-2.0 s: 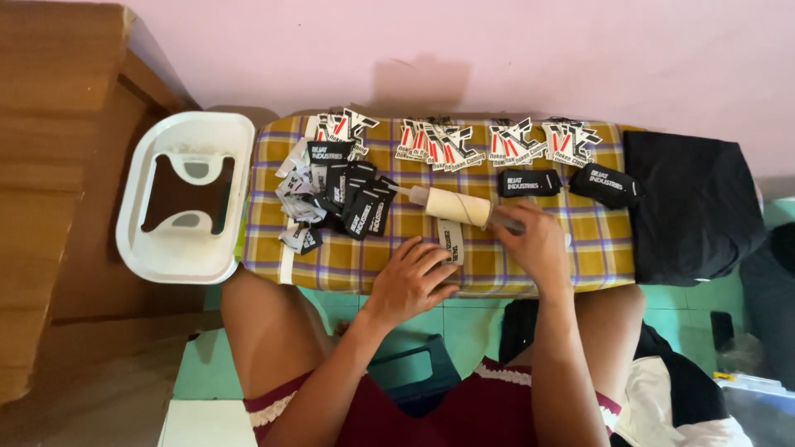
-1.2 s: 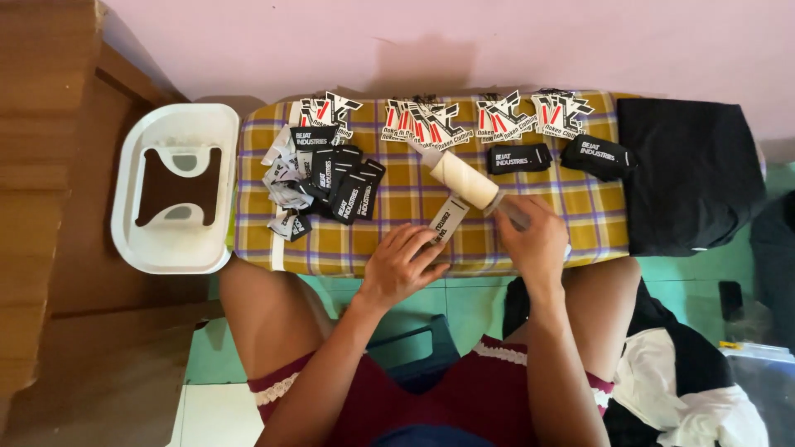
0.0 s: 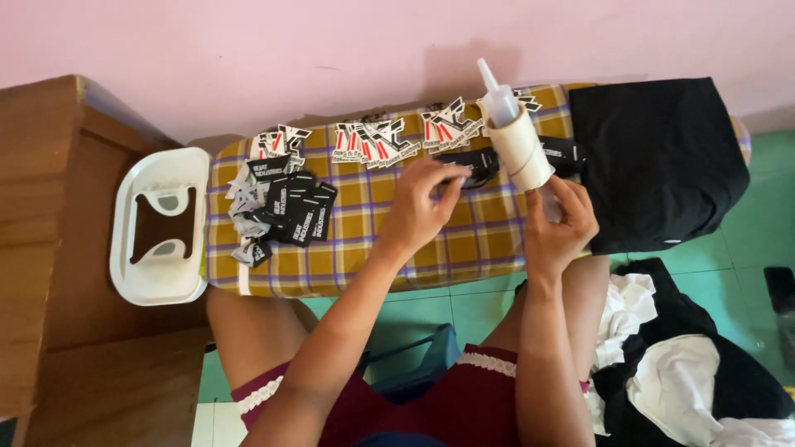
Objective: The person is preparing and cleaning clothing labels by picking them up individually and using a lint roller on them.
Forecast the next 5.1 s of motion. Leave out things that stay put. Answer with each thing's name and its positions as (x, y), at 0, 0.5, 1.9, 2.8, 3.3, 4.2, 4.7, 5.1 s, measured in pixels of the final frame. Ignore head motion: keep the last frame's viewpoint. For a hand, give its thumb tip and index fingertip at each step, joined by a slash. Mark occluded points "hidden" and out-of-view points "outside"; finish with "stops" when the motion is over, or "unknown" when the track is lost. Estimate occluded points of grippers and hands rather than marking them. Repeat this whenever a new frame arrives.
lint roller with cream roll and clear handle: (522, 156) (514, 156) (450, 183) (457, 183) (458, 185) (455, 185) (434, 201) (409, 216)
black clothing label with white lettering: hidden hidden (299, 225) (285, 230) (247, 240) (380, 255) (395, 245) (398, 239)
left hand: (464, 181)/(472, 175) (446, 157)/(441, 158) (282, 229)/(281, 232) (271, 232)/(265, 223) (246, 234)/(244, 232) (392, 268)/(381, 257) (414, 284)/(405, 260) (407, 276)/(398, 253)
right hand: (531, 182)/(546, 175) (527, 183)/(541, 174) (482, 200)/(482, 190) (487, 205)/(488, 193) (488, 205)/(488, 194) (484, 206)/(486, 194) (461, 218)/(464, 208) (438, 229)/(440, 217)

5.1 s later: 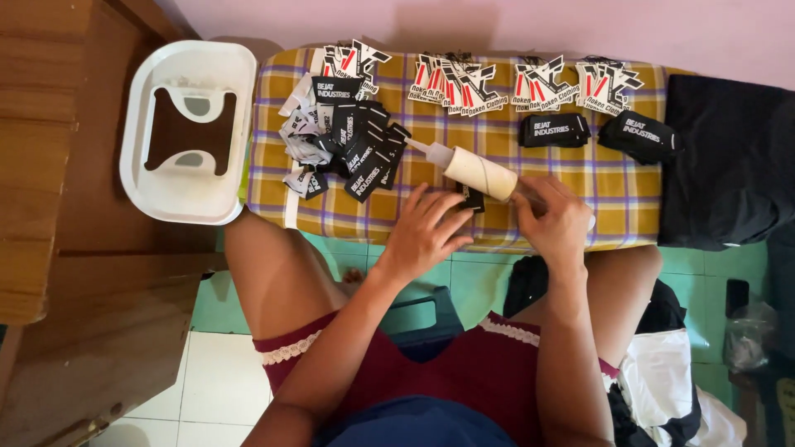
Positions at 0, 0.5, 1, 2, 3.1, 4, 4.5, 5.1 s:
lint roller with cream roll and clear handle: (484, 175) (484, 170) (493, 174) (473, 187) (485, 197) (487, 191) (499, 163) (475, 196)
right hand: (513, 194)/(520, 182) (510, 193)/(521, 179) (518, 197)/(528, 183) (503, 216)/(510, 204) (506, 220)/(518, 209) (519, 214)/(527, 201) (521, 191)/(534, 182) (506, 217)/(511, 203)

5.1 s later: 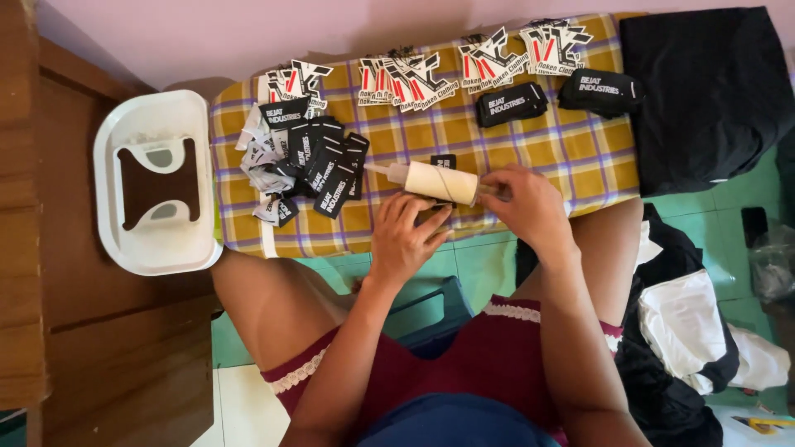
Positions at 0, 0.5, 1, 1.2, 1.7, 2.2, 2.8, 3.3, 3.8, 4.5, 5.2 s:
lint roller with cream roll and clear handle: (446, 185) (455, 139) (501, 130) (492, 133) (489, 136) (489, 135) (485, 136) stops
black clothing label with white lettering: (443, 174) (441, 180) (442, 183) (439, 184) (434, 192) (435, 194) stops
left hand: (450, 225)/(447, 210) (450, 230)/(448, 206) (444, 185)/(449, 174) (442, 169)/(451, 160) (439, 167)/(445, 160) (443, 169)/(443, 162) (442, 171)/(445, 165) (440, 173)/(439, 174) stops
right hand: (480, 200)/(483, 184) (487, 163)/(495, 147) (528, 153)/(538, 141) (522, 155)/(531, 142) (521, 154)/(527, 143) (522, 151)/(528, 143) (517, 150)/(524, 142) stops

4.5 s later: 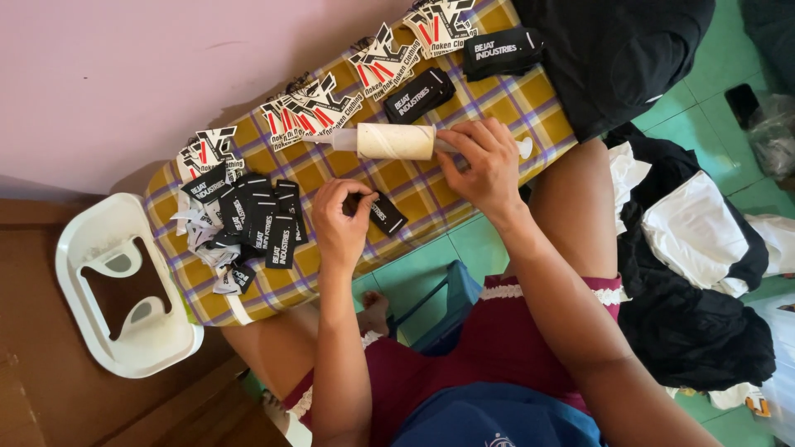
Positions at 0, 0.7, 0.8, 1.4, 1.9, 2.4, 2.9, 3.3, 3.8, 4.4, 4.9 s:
lint roller with cream roll and clear handle: (401, 142) (401, 141) (401, 141) (401, 141) (402, 140) (393, 169) (401, 131) (418, 112) (417, 109) (409, 144) (413, 136)
black clothing label with white lettering: (384, 214) (385, 214) (382, 211) (381, 209) (388, 182) (400, 191) (382, 179) (375, 163) (365, 152) stops
left hand: (375, 193)/(368, 195) (376, 190)/(371, 191) (374, 188)/(368, 182) (381, 189)/(357, 175) (392, 199)/(379, 184) (436, 227)/(413, 199) (438, 229)/(401, 192) (438, 211)/(395, 173) (437, 182)/(388, 142) (298, 250)/(277, 246) (343, 245)/(348, 247)
right hand: (439, 146)/(440, 136) (438, 145)/(439, 136) (439, 144)/(441, 135) (439, 145)/(439, 134) (441, 145)/(442, 133) (434, 168)/(433, 152) (441, 141)/(441, 123) (457, 127)/(463, 109) (456, 124)/(459, 107) (449, 149)/(447, 138) (450, 147)/(449, 134)

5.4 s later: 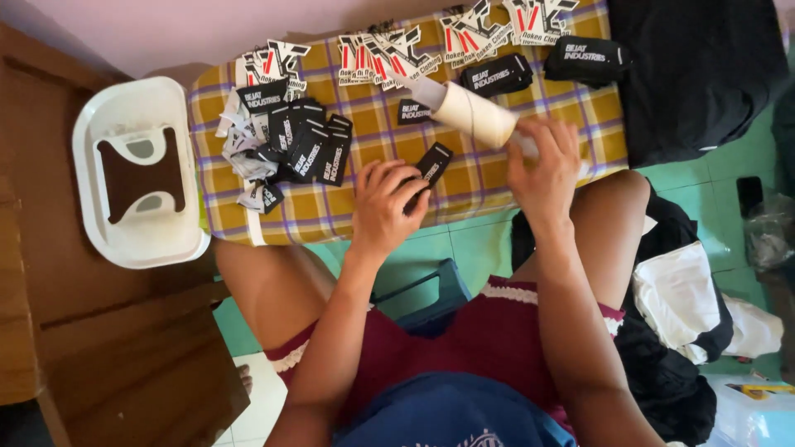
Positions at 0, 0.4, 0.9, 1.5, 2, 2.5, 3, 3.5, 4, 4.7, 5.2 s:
lint roller with cream roll and clear handle: (478, 118) (442, 154) (461, 142) (462, 138) (460, 134) (455, 146) (438, 173) (417, 198) (419, 185) (489, 173) (407, 194)
black clothing label with grey back: (429, 168) (423, 190) (436, 179) (436, 179) (436, 179) (436, 179) (436, 179) (433, 195) (433, 187) (494, 178) (416, 197)
left hand: (429, 188)/(426, 186) (433, 196)/(428, 193) (386, 278)/(377, 273) (335, 281)/(342, 275) (364, 296)/(360, 280) (402, 249)/(399, 252) (397, 198)/(386, 218) (341, 177)/(346, 207) (412, 178)/(395, 160) (420, 176)/(410, 142) (387, 166)/(390, 134)
right hand: (509, 141)/(515, 128) (466, 189)/(480, 179) (487, 171)/(494, 156) (490, 168)/(497, 153) (486, 163)/(494, 150) (482, 178)/(489, 164) (463, 202)/(470, 190) (443, 227)/(447, 216) (433, 236)/(430, 226) (493, 233)/(489, 223) (428, 250)/(424, 240)

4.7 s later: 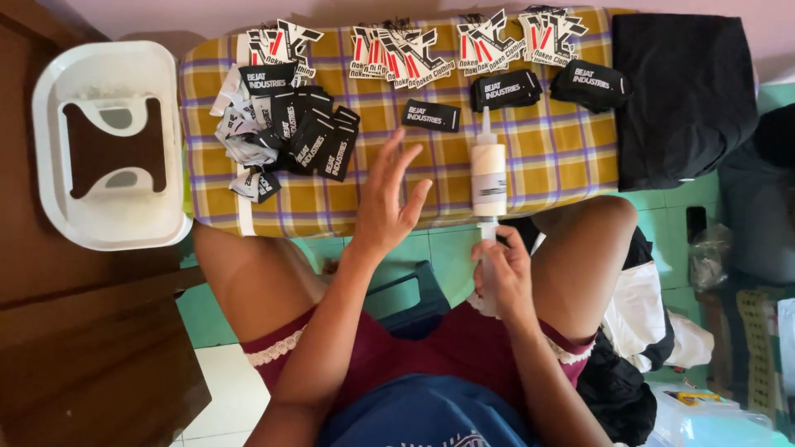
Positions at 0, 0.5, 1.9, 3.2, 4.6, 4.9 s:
lint roller with cream roll and clear handle: (489, 184) (408, 197) (423, 187) (473, 192) (453, 192) (426, 195)
black clothing label with grey back: (489, 189) (411, 200) hidden (469, 193) (444, 196) (447, 189)
left hand: (429, 181)/(422, 146) (400, 168)/(404, 135) (399, 174)/(393, 128) (410, 177)/(416, 143) (434, 192)/(418, 136) (415, 201)/(416, 134)
right hand: (488, 243)/(485, 233) (425, 255)/(420, 244) (442, 250)/(441, 239) (472, 249)/(469, 240) (461, 245)/(457, 234) (435, 244)/(430, 233)

